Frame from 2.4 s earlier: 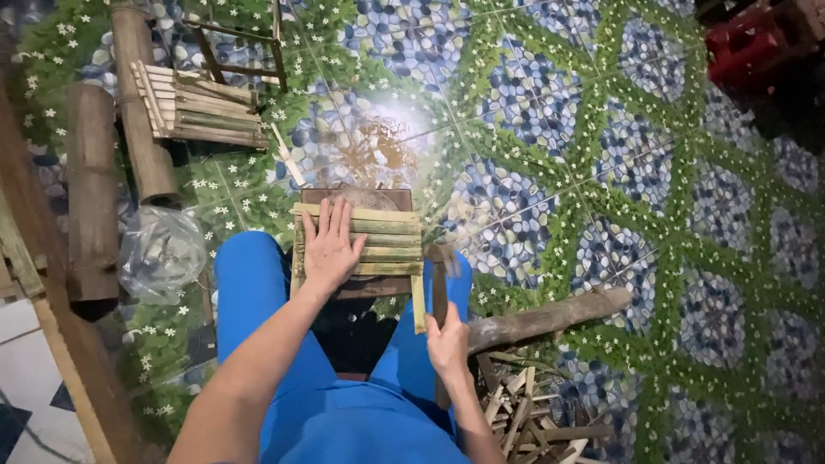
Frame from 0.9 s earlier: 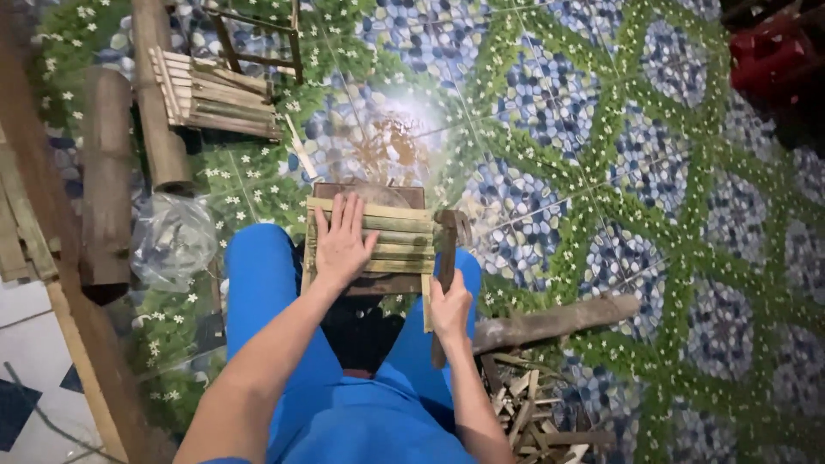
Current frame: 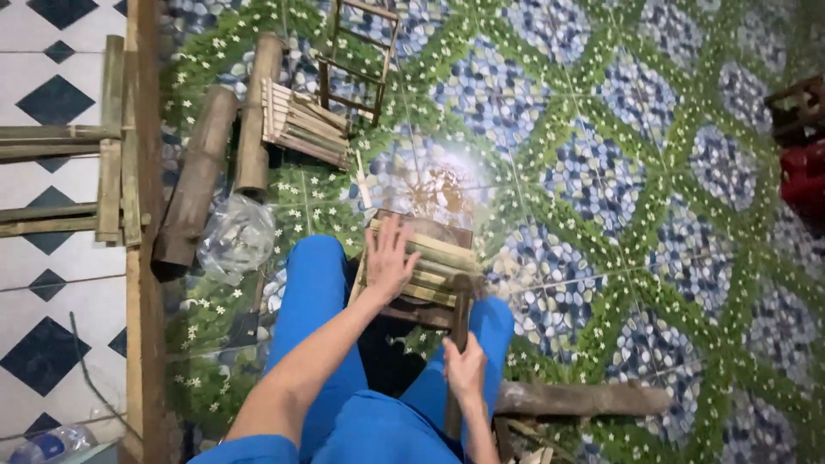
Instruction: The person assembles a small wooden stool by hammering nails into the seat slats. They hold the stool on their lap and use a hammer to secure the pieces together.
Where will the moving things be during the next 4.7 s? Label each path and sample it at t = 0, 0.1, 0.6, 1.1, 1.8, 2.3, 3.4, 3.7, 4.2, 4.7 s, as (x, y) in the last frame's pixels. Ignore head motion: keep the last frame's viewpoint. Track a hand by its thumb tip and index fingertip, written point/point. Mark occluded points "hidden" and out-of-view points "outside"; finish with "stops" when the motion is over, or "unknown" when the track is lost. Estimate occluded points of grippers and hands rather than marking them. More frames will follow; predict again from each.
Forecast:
wooden-handled claw hammer: (460, 325) (457, 329) (448, 332) (434, 328) (436, 331) (436, 330) (401, 263) (400, 262) (403, 273) (404, 262)
left hand: (420, 249)/(410, 223) (392, 234)/(378, 209) (374, 222)/(379, 234) (377, 220)/(370, 236) (383, 227)/(367, 236) (382, 227)/(366, 238) (374, 223)/(378, 233) stops
right hand: (446, 339)/(453, 345) (444, 345)/(446, 346) (435, 349)/(441, 345) (422, 346)/(432, 336) (425, 348)/(428, 349) (425, 349)/(428, 351) (392, 278)/(402, 271) (393, 279)/(400, 272) (396, 292)/(400, 286) (397, 280)/(404, 279)

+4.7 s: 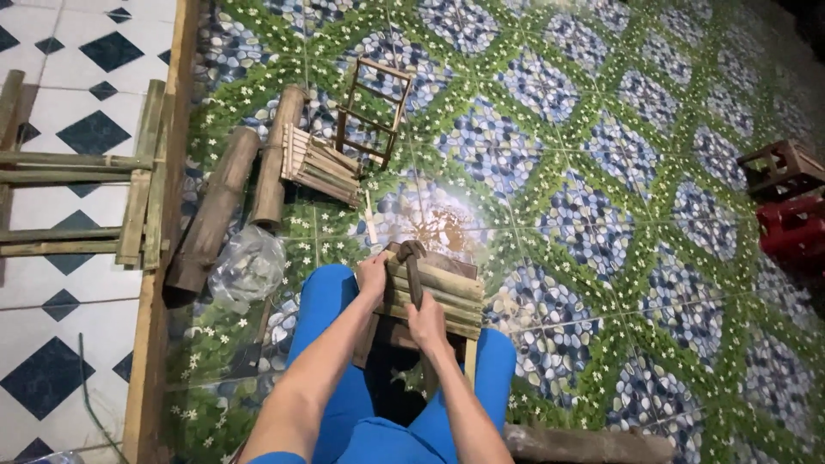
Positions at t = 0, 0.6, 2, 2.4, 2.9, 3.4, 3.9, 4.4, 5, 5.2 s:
wooden-handled claw hammer: (415, 287) (426, 317) (442, 346) (427, 322) (407, 303) (410, 308) (406, 320) stops
left hand: (388, 253)/(389, 260) (383, 252)/(383, 266) (383, 267)/(382, 267) (380, 274)/(379, 268) (379, 274)/(379, 263) (380, 274)/(377, 266) (376, 279)/(377, 274) stops
right hand: (409, 304)/(415, 304) (414, 332)/(416, 330) (429, 360)/(431, 364) (417, 339)/(419, 331) (400, 321)/(411, 311) (403, 326)/(408, 311) (399, 337)/(404, 325) (400, 340)/(407, 328) (399, 344)/(404, 338) (399, 345)/(404, 342)

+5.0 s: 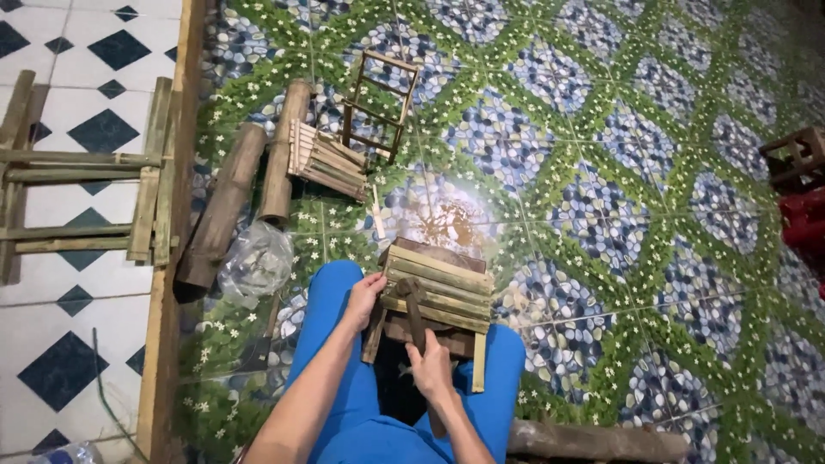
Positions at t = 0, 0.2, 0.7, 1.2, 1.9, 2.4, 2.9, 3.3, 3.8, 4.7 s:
left hand: (386, 278)/(384, 273) (385, 278)/(384, 273) (385, 278)/(384, 273) (383, 282)/(385, 279) (377, 301)/(385, 290) (372, 301)/(389, 289) (379, 309)/(389, 286) (382, 305)/(390, 285) (381, 294)/(387, 285) (383, 282)/(380, 274)
right hand: (409, 344)/(414, 337) (409, 344)/(414, 341) (410, 345)/(414, 333) (412, 345)/(415, 341) (405, 345)/(413, 330) (407, 348)/(411, 341) (406, 353)/(411, 338) (412, 349)/(416, 334) (407, 341)/(412, 329) (407, 330)/(412, 318)

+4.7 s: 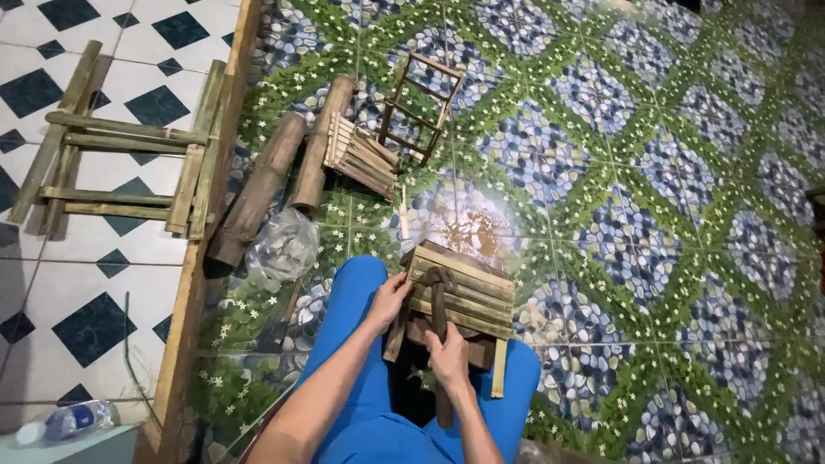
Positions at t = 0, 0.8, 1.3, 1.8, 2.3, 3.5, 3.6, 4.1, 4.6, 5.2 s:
wooden-handled claw hammer: (438, 313) (439, 309) (435, 303) (439, 292) (447, 282) (459, 305) (457, 309) (445, 287) stops
left hand: (409, 281)/(407, 273) (410, 269)/(409, 265) (411, 270)/(413, 263) (412, 269)/(415, 264) (415, 259)/(418, 253) (421, 256)/(420, 262) (419, 257)/(420, 267) (413, 260)/(420, 267) (415, 248)/(419, 251) (415, 251)/(421, 258)
right hand: (429, 332)/(434, 321) (430, 329)/(435, 320) (427, 323)/(433, 320) (432, 310)/(438, 304) (437, 303)/(442, 299) (450, 322)/(452, 320) (448, 325)/(452, 323) (437, 301)/(442, 301) (430, 303)/(439, 300) (436, 304)/(447, 294)

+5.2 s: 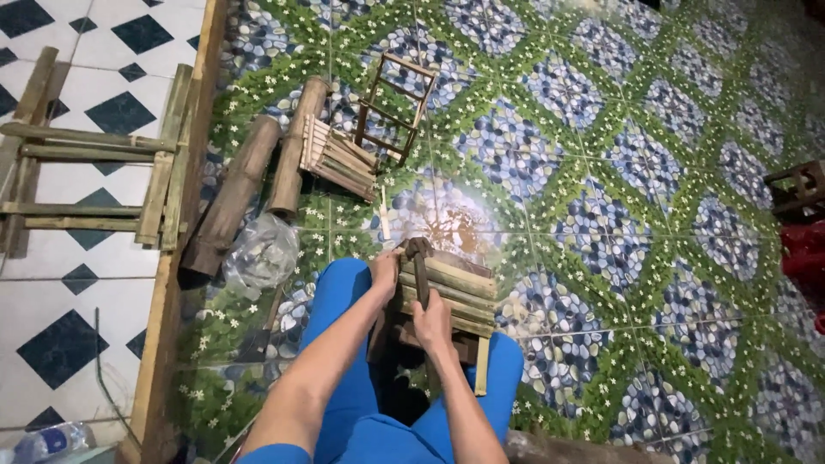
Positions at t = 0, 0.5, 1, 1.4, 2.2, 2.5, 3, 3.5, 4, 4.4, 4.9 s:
wooden-handled claw hammer: (423, 284) (422, 291) (419, 300) (417, 303) (420, 315) (428, 320) (422, 327) (420, 328) (415, 338) (418, 338) (462, 349)
left hand: (395, 249)/(402, 257) (399, 254)/(399, 251) (397, 262)/(398, 263) (394, 263)/(394, 263) (389, 279)/(391, 277) (384, 308)/(385, 293) (396, 313)/(395, 299) (399, 316)/(398, 300) (396, 319)/(396, 296) (393, 317)/(393, 301) (401, 291)/(401, 287)
right hand: (418, 301)/(428, 290) (419, 312)/(425, 303) (414, 320)/(424, 310) (412, 322)/(420, 312) (414, 338)/(420, 326) (419, 345)/(428, 333) (414, 349)/(418, 339) (412, 350)/(418, 341) (409, 359)/(420, 346) (412, 359)/(419, 349) (450, 361)/(453, 370)

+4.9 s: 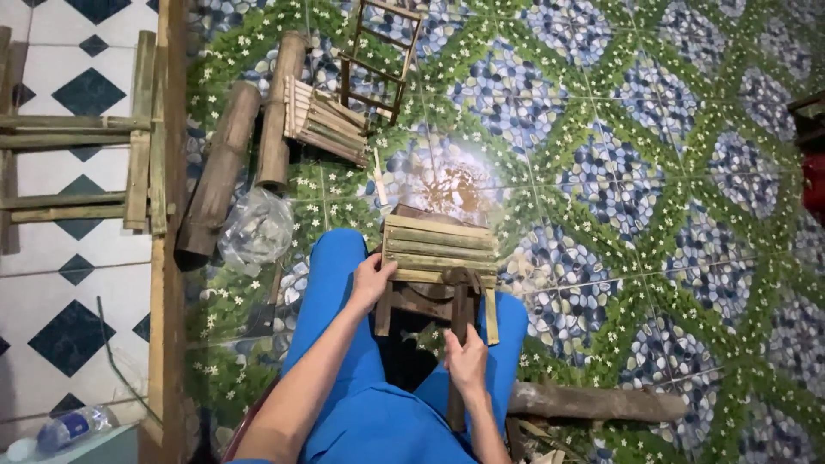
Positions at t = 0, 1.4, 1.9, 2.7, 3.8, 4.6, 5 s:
wooden-handled claw hammer: (459, 317) (456, 318) (457, 318) (456, 316) (414, 264) stops
bamboo slat stool seat panel: (440, 253) (439, 269) stops
left hand: (394, 263)/(394, 258) (396, 230)/(382, 243) (399, 228)/(393, 233) (391, 225)/(381, 243) (389, 230)/(390, 232) stops
right hand: (448, 330)/(451, 339) (446, 335)/(447, 334) (447, 335)/(449, 331) (446, 335)/(448, 327) (411, 283)/(416, 279) (416, 282)/(420, 278) (417, 286)/(428, 272)

